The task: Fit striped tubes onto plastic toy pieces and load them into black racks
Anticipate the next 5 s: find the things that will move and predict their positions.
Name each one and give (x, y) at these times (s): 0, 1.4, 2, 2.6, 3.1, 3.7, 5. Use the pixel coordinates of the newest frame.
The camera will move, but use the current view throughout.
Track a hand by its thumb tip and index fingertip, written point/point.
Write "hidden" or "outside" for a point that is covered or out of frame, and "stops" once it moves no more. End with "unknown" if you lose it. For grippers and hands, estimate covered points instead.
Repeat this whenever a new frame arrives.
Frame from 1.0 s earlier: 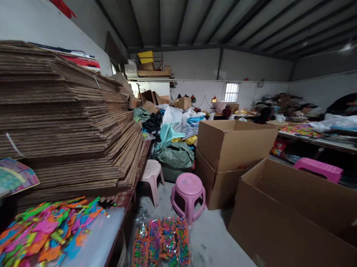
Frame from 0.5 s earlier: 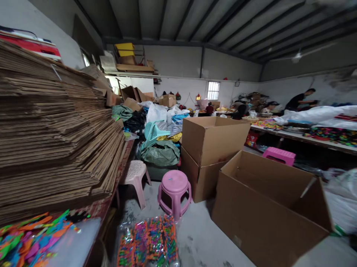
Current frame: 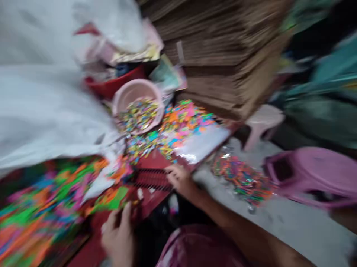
black plastic grid rack: (152, 179) (148, 180) (140, 179) (131, 186) (135, 185) (140, 184) (136, 180)
bunch of green and orange toy pieces: (116, 199) (119, 189) (135, 190) (138, 170) (144, 169) (141, 164) (120, 193)
left hand: (120, 211)/(117, 210) (130, 190)/(129, 193) (138, 190)/(138, 194) (122, 192)/(109, 191) (130, 189)/(114, 188) (137, 195)/(124, 200) (139, 194)/(138, 201)
right hand: (165, 174)/(161, 172) (164, 176)/(158, 175) (141, 191)/(136, 188) (141, 181)/(144, 184) (145, 180)/(152, 181) (146, 167)/(145, 162) (125, 193)/(130, 197)

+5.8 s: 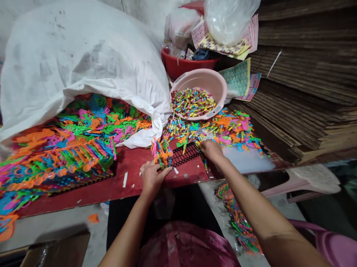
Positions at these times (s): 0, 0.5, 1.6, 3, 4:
orange and green toy piece with striped tube: (185, 141) (184, 142) hidden (174, 154) (169, 156)
right hand: (203, 148)/(202, 148) (188, 142)/(190, 145) unknown

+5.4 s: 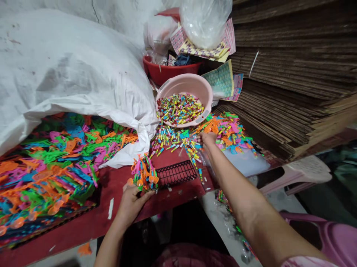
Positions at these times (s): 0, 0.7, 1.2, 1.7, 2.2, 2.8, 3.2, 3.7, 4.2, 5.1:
orange toy piece with striped tube: (209, 130) (188, 139) (170, 157) (163, 160) (158, 156) (163, 153) (156, 157) (150, 161) (153, 157) (153, 157)
right hand: (196, 132)/(202, 131) (187, 147)/(188, 146) (169, 167)/(164, 162) (163, 167)/(161, 167) (160, 165)/(163, 167) (160, 166)/(164, 169) (155, 168)/(161, 171) (153, 169)/(155, 171) (155, 169)/(159, 170) (155, 168)/(161, 171)

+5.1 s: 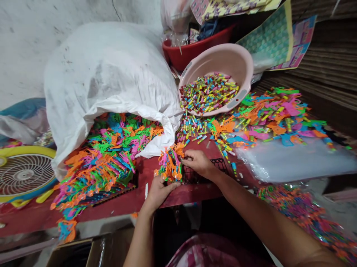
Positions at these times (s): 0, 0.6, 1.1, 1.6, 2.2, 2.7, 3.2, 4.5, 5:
orange toy piece with striped tube: (179, 150) (180, 151) (187, 143) (195, 149) (194, 151) (189, 155) (187, 159) (186, 155) (180, 160)
right hand: (181, 160)/(188, 164) (182, 161)/(185, 162) (186, 157)/(188, 156) (197, 159)/(197, 163) (203, 162)/(203, 162) (194, 155)/(197, 154) (201, 159)/(196, 158) (186, 161)/(185, 163) (180, 163)/(179, 165)

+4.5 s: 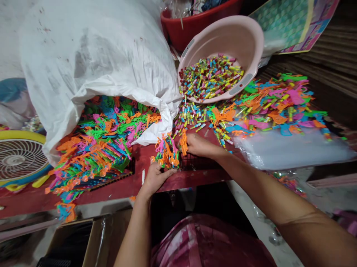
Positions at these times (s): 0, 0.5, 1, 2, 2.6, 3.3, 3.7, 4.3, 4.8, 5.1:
orange toy piece with striped tube: (184, 142) (177, 147) (177, 147) (179, 146) hidden hidden hidden hidden hidden hidden
orange toy piece with striped tube: (227, 115) (227, 115) (227, 115) (202, 142) (186, 154) (186, 152) (186, 150) (185, 150) (183, 152) hidden
right hand: (184, 148)/(183, 151) (178, 150)/(177, 152) (212, 128)/(209, 129) (198, 156)/(197, 154) (185, 166)/(188, 169) (184, 166)/(185, 170) (183, 166)/(190, 171) (212, 144)/(207, 142) (224, 117)/(219, 116) (222, 116)/(219, 116)

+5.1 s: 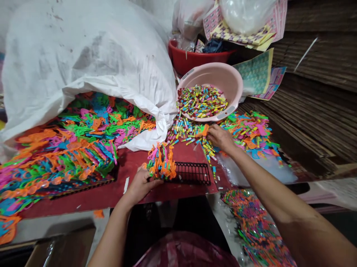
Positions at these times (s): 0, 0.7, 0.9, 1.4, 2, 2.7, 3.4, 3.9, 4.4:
green and orange toy piece with striped tube: (203, 131) (179, 152) (176, 155) (182, 146) (185, 156) (184, 157) (173, 156) (172, 159) (170, 158)
right hand: (210, 135)/(207, 134) (179, 164)/(179, 161) (178, 164)/(178, 161) (182, 162)/(182, 159) (185, 163)/(180, 160) (180, 162)/(175, 160) (175, 160)/(176, 161) (173, 162)/(172, 162) (174, 163)/(170, 163)

